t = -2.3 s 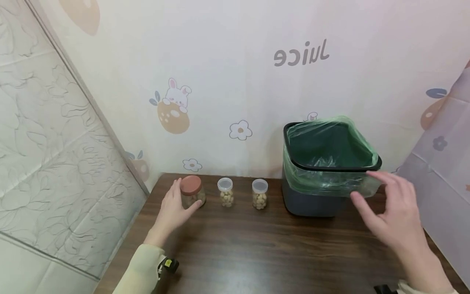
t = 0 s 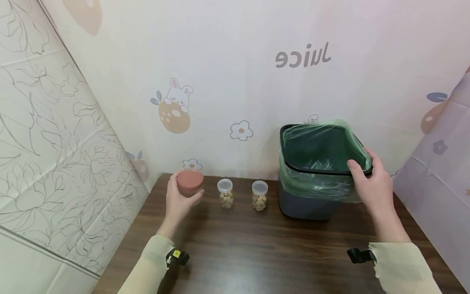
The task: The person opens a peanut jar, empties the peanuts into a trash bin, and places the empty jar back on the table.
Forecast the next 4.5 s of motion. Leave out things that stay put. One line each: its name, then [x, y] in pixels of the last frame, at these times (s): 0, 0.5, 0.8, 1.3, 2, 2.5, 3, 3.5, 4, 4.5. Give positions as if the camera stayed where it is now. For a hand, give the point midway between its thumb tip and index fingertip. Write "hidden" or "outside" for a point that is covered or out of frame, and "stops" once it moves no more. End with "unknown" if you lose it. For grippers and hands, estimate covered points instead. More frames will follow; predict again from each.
clear wide peanut jar: [191, 189] [210, 193] [220, 200] [239, 213] [252, 221] [253, 225] stops
reddish-brown jar lid: [190, 179] [214, 186] [227, 193] [245, 207] [261, 218] [264, 222] stops
left hand: [200, 182] [222, 190] [234, 197] [251, 209] [264, 222] [267, 226] stops
right hand: [369, 154] [374, 158] [379, 165] [337, 188] [271, 209] [269, 215] [269, 215] [273, 213] [273, 215] [271, 219]

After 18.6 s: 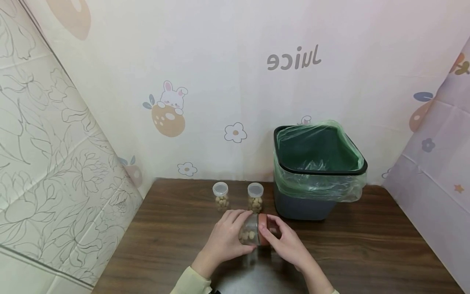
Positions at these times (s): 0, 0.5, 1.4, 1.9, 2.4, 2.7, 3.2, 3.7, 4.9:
reddish-brown jar lid: [263, 229] [263, 229] [264, 229] [265, 229] [266, 229] [268, 227] [275, 224] [284, 226] [289, 233]
right hand: [269, 223] [269, 223] [269, 227] [269, 228] [270, 228] [272, 226] [280, 221] [286, 223] [293, 235]

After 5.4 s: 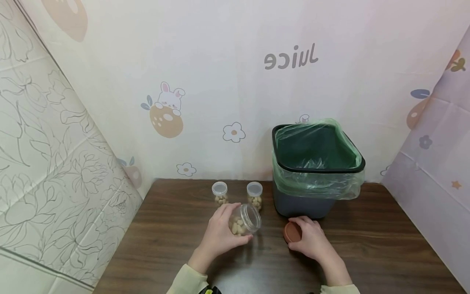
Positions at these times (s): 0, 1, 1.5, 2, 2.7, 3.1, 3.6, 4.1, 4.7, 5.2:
clear wide peanut jar: [245, 220] [245, 220] [245, 220] [244, 220] [244, 220] [245, 220] [245, 220] [242, 218] [233, 204] [236, 158]
left hand: [253, 222] [253, 222] [253, 222] [252, 222] [253, 222] [253, 222] [253, 222] [251, 220] [243, 206] [247, 158]
right hand: [297, 235] [297, 234] [312, 225] [368, 197] [367, 155] [359, 151] [359, 153] [359, 153] stops

